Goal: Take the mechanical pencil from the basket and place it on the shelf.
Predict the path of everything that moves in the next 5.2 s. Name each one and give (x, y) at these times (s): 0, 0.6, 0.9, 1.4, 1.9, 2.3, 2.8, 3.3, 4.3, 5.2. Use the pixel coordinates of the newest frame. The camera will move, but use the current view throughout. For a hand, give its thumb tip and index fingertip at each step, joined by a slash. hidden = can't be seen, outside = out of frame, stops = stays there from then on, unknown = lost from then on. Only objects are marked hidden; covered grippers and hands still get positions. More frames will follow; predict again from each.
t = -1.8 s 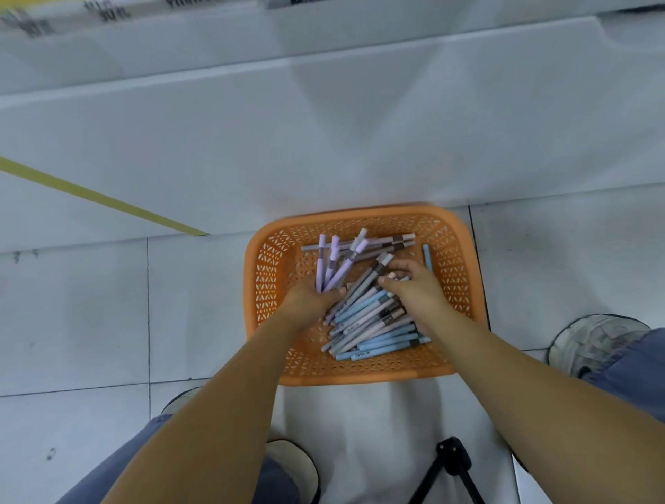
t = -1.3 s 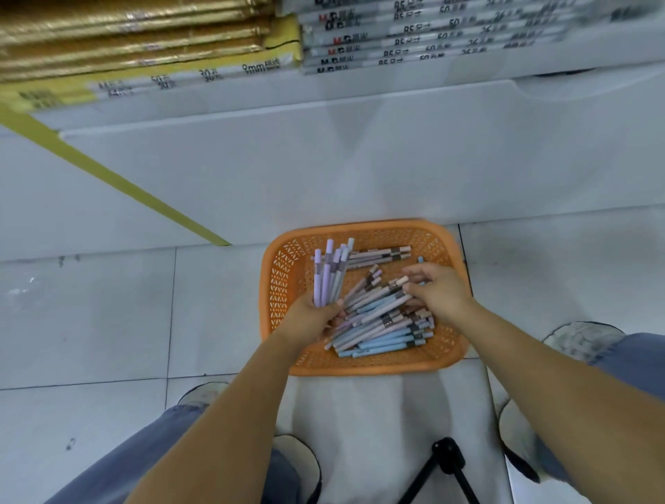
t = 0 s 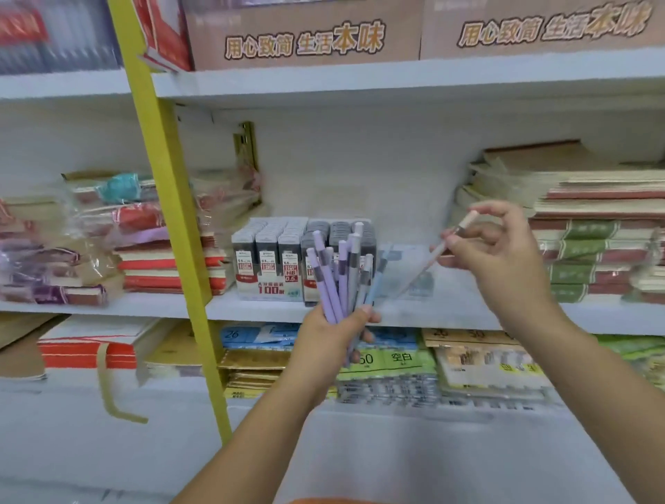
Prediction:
bunch of pastel mechanical pencils: (342, 291) (310, 227) (312, 227) (315, 233) (315, 236) (316, 235) (317, 238) (324, 243) stops
pale pink mechanical pencil: (434, 255) (384, 215) (381, 215) (383, 218) (386, 215) (388, 217) (387, 226) (381, 222) stops
blue mechanical pencil: (373, 293) (339, 224) (339, 224) (343, 230) (342, 233) (343, 232) (344, 237) (350, 239) (402, 211) (387, 232)
left hand: (365, 308)/(370, 312) (331, 235)/(335, 238) (336, 234)/(333, 232) (337, 240)/(336, 236) (336, 245)/(334, 241) (337, 243)/(336, 239) (338, 248)/(337, 243) (345, 251)/(346, 249) stops
right hand: (447, 238)/(469, 211) (383, 208)/(385, 189) (382, 205)/(382, 188) (385, 204)/(383, 190) (389, 202)/(385, 187) (388, 205)/(387, 190) (393, 212)/(385, 202) (417, 274)/(414, 263) (404, 196)/(403, 183) (392, 219)/(387, 211)

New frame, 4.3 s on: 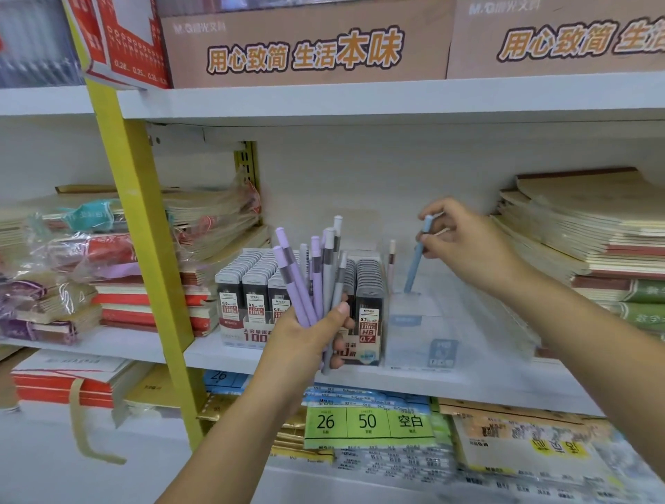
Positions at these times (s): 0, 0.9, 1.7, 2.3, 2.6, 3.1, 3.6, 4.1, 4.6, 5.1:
bunch of pastel mechanical pencils: (316, 291) (317, 297) (328, 296) (330, 296) (330, 296) (334, 295) (339, 298) (338, 304) (337, 304) (347, 300)
blue mechanical pencil: (418, 255) (399, 273) stops
grey mechanical pencil: hidden (339, 293) (426, 246) (412, 264) (409, 264) (406, 269) (406, 269) (406, 269) hidden hidden
grey mechanical pencil: hidden hidden (352, 273) (354, 274) (354, 274) (363, 275) (422, 244) (413, 270) (410, 277) (409, 278)
grey mechanical pencil: hidden hidden hidden hidden hidden hidden (357, 287) (358, 291) (358, 291) (410, 255)
left hand: (347, 305)/(348, 304) (345, 311)/(350, 302) (353, 310)/(356, 303) (350, 312)/(354, 305) (352, 312)/(354, 306) (362, 316)/(365, 309) (366, 313)/(368, 308) (365, 314)/(365, 315) (366, 315)/(367, 316) (374, 308)/(376, 305)
right hand: (420, 236)/(420, 222) (405, 257)/(400, 249) (431, 224)/(431, 208) (410, 244)/(412, 229) (409, 241)/(415, 229) (410, 247)/(406, 234) (444, 203)/(439, 199) (412, 248)/(408, 242) (411, 257)/(407, 247) (436, 217)/(431, 206)

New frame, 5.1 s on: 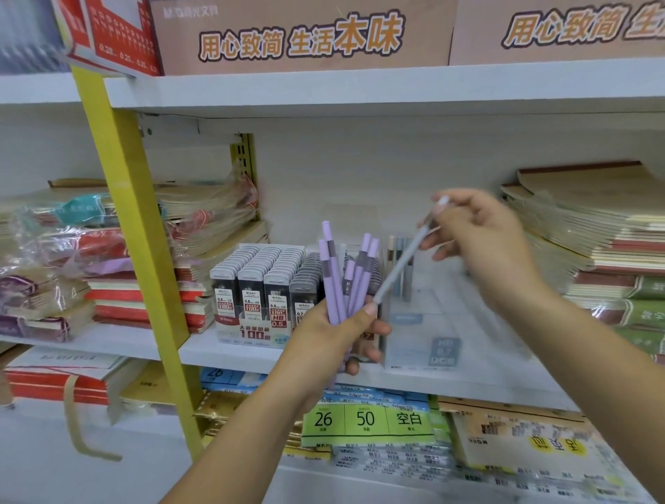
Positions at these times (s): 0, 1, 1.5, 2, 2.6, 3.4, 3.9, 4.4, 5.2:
bunch of pastel mechanical pencils: (345, 296) (336, 296) (343, 290) (339, 287) (342, 288) (354, 286) (351, 289) (348, 290) (342, 292)
grey mechanical pencil: (409, 250) (411, 276) stops
purple mechanical pencil: (365, 281) (367, 283) (390, 276) (425, 255) (422, 265) (418, 268) (418, 268) hidden hidden
purple mechanical pencil: hidden hidden hidden hidden (365, 271) (407, 253) (426, 265) (422, 269) (419, 270)
purple mechanical pencil: hidden hidden hidden hidden hidden (370, 264) (372, 271) (369, 272) (447, 237)
left hand: (373, 304)/(375, 302) (363, 302)/(369, 303) (374, 298)/(382, 300) (363, 295)/(369, 298) (368, 298)/(370, 299) (378, 291)/(381, 295) (363, 291)/(369, 298) stops
right hand: (436, 211)/(431, 199) (412, 254)/(411, 246) (403, 231)/(400, 221) (423, 235)/(434, 225) (421, 243)/(430, 236) (431, 215)/(432, 203) (427, 244)/(425, 234) (415, 244)/(433, 238) (452, 207)/(457, 190)

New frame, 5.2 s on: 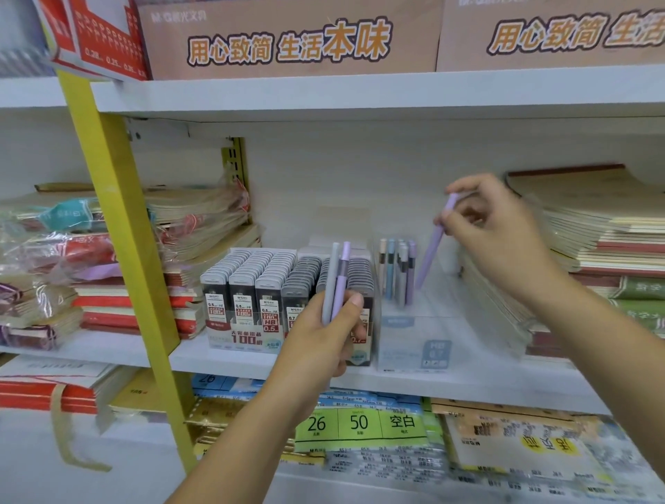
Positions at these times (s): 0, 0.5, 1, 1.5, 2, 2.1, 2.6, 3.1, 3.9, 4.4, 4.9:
bunch of pastel mechanical pencils: (334, 296) (335, 298) (351, 293) (360, 295) (361, 301) (361, 302) (364, 299) hidden hidden hidden hidden
purple mechanical pencil: (436, 240) (415, 272) (413, 275) (412, 277) (412, 277) (412, 277) hidden hidden hidden hidden hidden
purple mechanical pencil: (341, 286) (342, 287) (367, 277) (431, 259) (420, 279) (418, 280) (415, 281) (413, 281) (413, 281) hidden hidden
purple mechanical pencil: hidden hidden hidden hidden hidden hidden (369, 308) (441, 265) (419, 287) (413, 292) (413, 292)
grey mechanical pencil: (330, 287) (331, 288) (346, 286) (360, 288) (361, 295) (361, 295) (362, 289) (355, 293) (350, 294) (386, 279) (403, 286)
left hand: (357, 294)/(361, 303) (352, 298)/(361, 302) (368, 293)/(386, 291) (371, 296)/(387, 293) (372, 303)/(388, 301) (372, 304)/(388, 301) (381, 303)/(403, 301) (364, 303)/(384, 305) (363, 305)/(383, 311) (397, 297)/(406, 306) (358, 277)/(366, 258)
right hand: (442, 210)/(446, 193) (415, 251)/(416, 235) (384, 246)/(378, 235) (434, 233)/(437, 218) (418, 256)/(428, 248) (414, 258)/(428, 253) (396, 257)/(386, 243) (450, 230)/(449, 223) (422, 264)/(422, 256) (404, 243)/(409, 230) (416, 287)/(410, 283)

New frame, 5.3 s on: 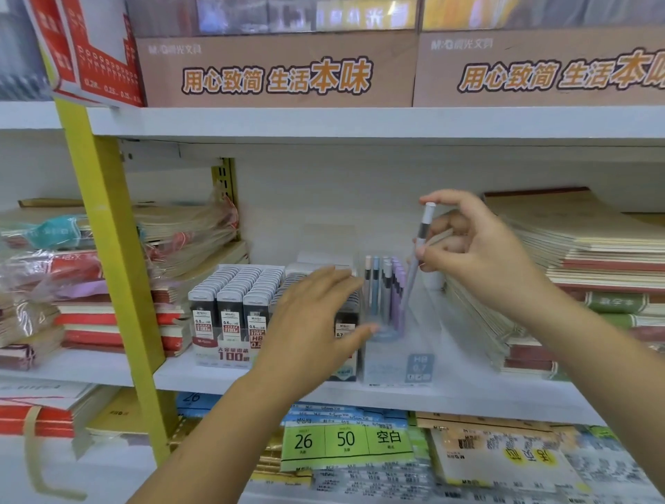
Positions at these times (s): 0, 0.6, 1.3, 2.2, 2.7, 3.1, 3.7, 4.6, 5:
grey mechanical pencil: (416, 260) (388, 290) (388, 299) stops
bunch of pastel mechanical pencils: hidden hidden hidden outside outside outside outside (335, 349) (312, 290)
pale pink mechanical pencil: hidden hidden hidden hidden hidden outside outside (418, 334) (430, 241)
blue mechanical pencil: hidden hidden hidden hidden hidden hidden hidden (344, 356) (320, 295)
left hand: (378, 321)/(365, 270) (369, 342)/(366, 301) (362, 346)/(364, 301) outside outside outside outside (356, 368)/(362, 372) (332, 297)/(332, 320)
right hand: (417, 245)/(418, 200) (391, 280)/(380, 260) (426, 281)/(414, 257) outside outside outside outside (428, 300)/(444, 276) (441, 211)/(444, 193)

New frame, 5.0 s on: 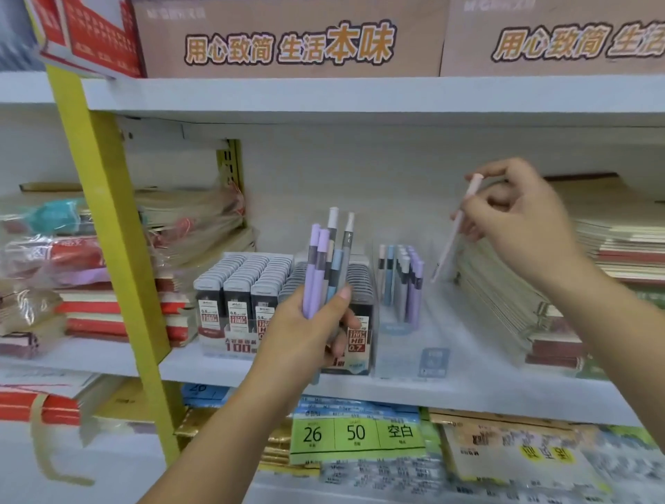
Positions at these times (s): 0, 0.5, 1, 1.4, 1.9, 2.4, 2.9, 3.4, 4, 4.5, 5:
bunch of pastel mechanical pencils: (324, 281) (316, 271) (319, 272) (341, 281) (323, 285) (327, 287) (335, 286) (344, 287) (357, 293) (365, 294) (344, 290)
pale pink mechanical pencil: (456, 229) (384, 268) (382, 277) stops
grey mechanical pencil: (344, 265) (334, 255) (338, 256) (367, 266) (420, 264) (415, 277) (425, 266) (425, 271) (420, 280) hidden hidden
blue mechanical pencil: (332, 286) (324, 276) (327, 279) (350, 296) (346, 295) (342, 294) (351, 294) (359, 295) (370, 302) (380, 312) (408, 258)
left hand: (346, 288)/(346, 313) (337, 278)/(341, 285) (340, 280)/(343, 283) (368, 298)/(366, 293) (343, 295)/(341, 308) (349, 298)/(346, 319) (357, 296)/(360, 306) (364, 297)/(370, 297) (374, 307)/(388, 309) (392, 309)/(394, 302) (360, 302)/(367, 308)
right hand: (465, 197)/(470, 176) (384, 250)/(385, 237) (374, 260)/(385, 246) (379, 234)/(376, 218) (423, 235)/(429, 217) (415, 251)/(425, 237) (427, 248)/(430, 233) (424, 251)/(429, 239) (421, 251)/(422, 247) (391, 267)/(381, 259) (420, 216)/(422, 213)

